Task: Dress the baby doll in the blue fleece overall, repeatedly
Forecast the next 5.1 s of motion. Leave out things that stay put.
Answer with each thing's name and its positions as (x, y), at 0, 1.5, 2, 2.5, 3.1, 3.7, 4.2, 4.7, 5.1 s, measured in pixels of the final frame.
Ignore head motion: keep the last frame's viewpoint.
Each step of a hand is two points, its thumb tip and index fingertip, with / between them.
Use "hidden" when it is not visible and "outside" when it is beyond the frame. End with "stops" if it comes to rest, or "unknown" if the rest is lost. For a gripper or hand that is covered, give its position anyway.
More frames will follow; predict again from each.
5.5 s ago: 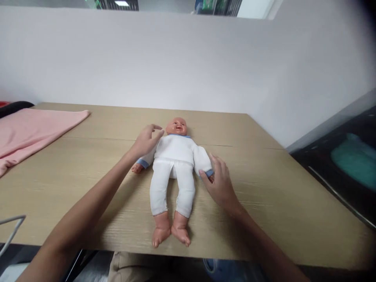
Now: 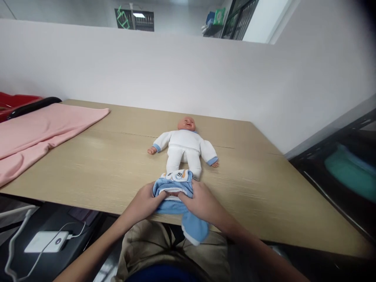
blue fleece overall: (177, 200) (192, 192) (197, 195) (196, 185) (195, 186) (200, 187) (200, 199) (199, 205) (197, 203)
left hand: (167, 190)/(168, 189) (173, 173)/(175, 155) (198, 177)/(202, 176) (202, 175)/(203, 179) (201, 175)/(200, 180) (196, 196)/(206, 187) (203, 191)/(200, 186) (194, 200)/(201, 185) (197, 197)/(200, 180)
right hand: (178, 190)/(178, 185) (202, 185)/(193, 171) (207, 190)/(204, 190) (210, 197)/(201, 192) (205, 197)/(195, 185) (207, 202)/(195, 191) (211, 198)/(210, 194) (216, 210)/(216, 201) (213, 207)/(213, 199)

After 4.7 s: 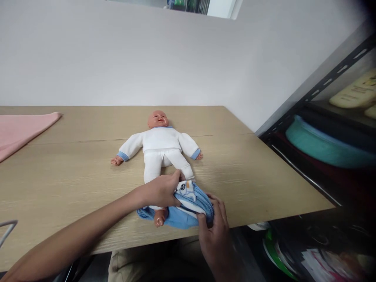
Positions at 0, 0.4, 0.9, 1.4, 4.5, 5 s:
blue fleece overall: (183, 208) (181, 206) (177, 197) (174, 193) (164, 167) (162, 165)
left hand: (178, 204)/(183, 185) (180, 201)/(181, 180) (180, 197)/(185, 181) (184, 204)/(181, 180) (145, 148)/(147, 150) (138, 140)/(141, 147)
right hand: (202, 209)/(200, 198) (198, 206)/(198, 196) (192, 197)/(197, 187) (195, 191)/(192, 177) (180, 145)/(178, 146) (181, 148)/(181, 149)

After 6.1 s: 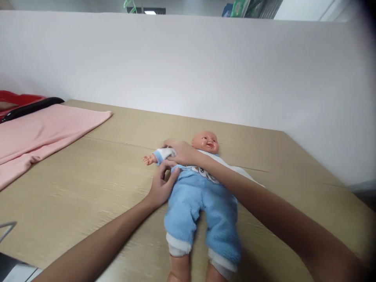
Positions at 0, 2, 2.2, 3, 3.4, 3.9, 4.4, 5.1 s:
blue fleece overall: (203, 200) (199, 200) (198, 198) (199, 197) (200, 199) (199, 201) (201, 202) (195, 204)
right hand: (168, 157)/(160, 152) (197, 154)/(197, 156) (197, 154)/(199, 156) (211, 162)/(211, 156) (234, 197)/(233, 192) (222, 203)/(220, 195) (231, 195)/(226, 188) (230, 196)/(231, 191)

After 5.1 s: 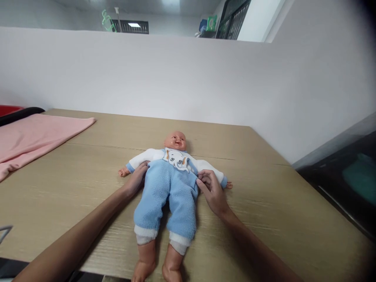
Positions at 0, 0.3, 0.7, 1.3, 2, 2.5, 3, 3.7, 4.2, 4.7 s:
left hand: (153, 167)/(152, 168) (145, 169)/(150, 164) (193, 169)/(195, 165) (197, 167)/(199, 169) (192, 161)/(189, 161) (191, 155)/(187, 155) (182, 153)/(184, 150) (181, 152)/(184, 151) (191, 161)/(193, 153) (183, 172)/(186, 166)
right hand: (196, 178)/(198, 175) (211, 178)/(213, 169) (217, 175)/(225, 166) (192, 168)/(195, 157) (202, 165)/(202, 168) (197, 157)/(195, 162) unknown

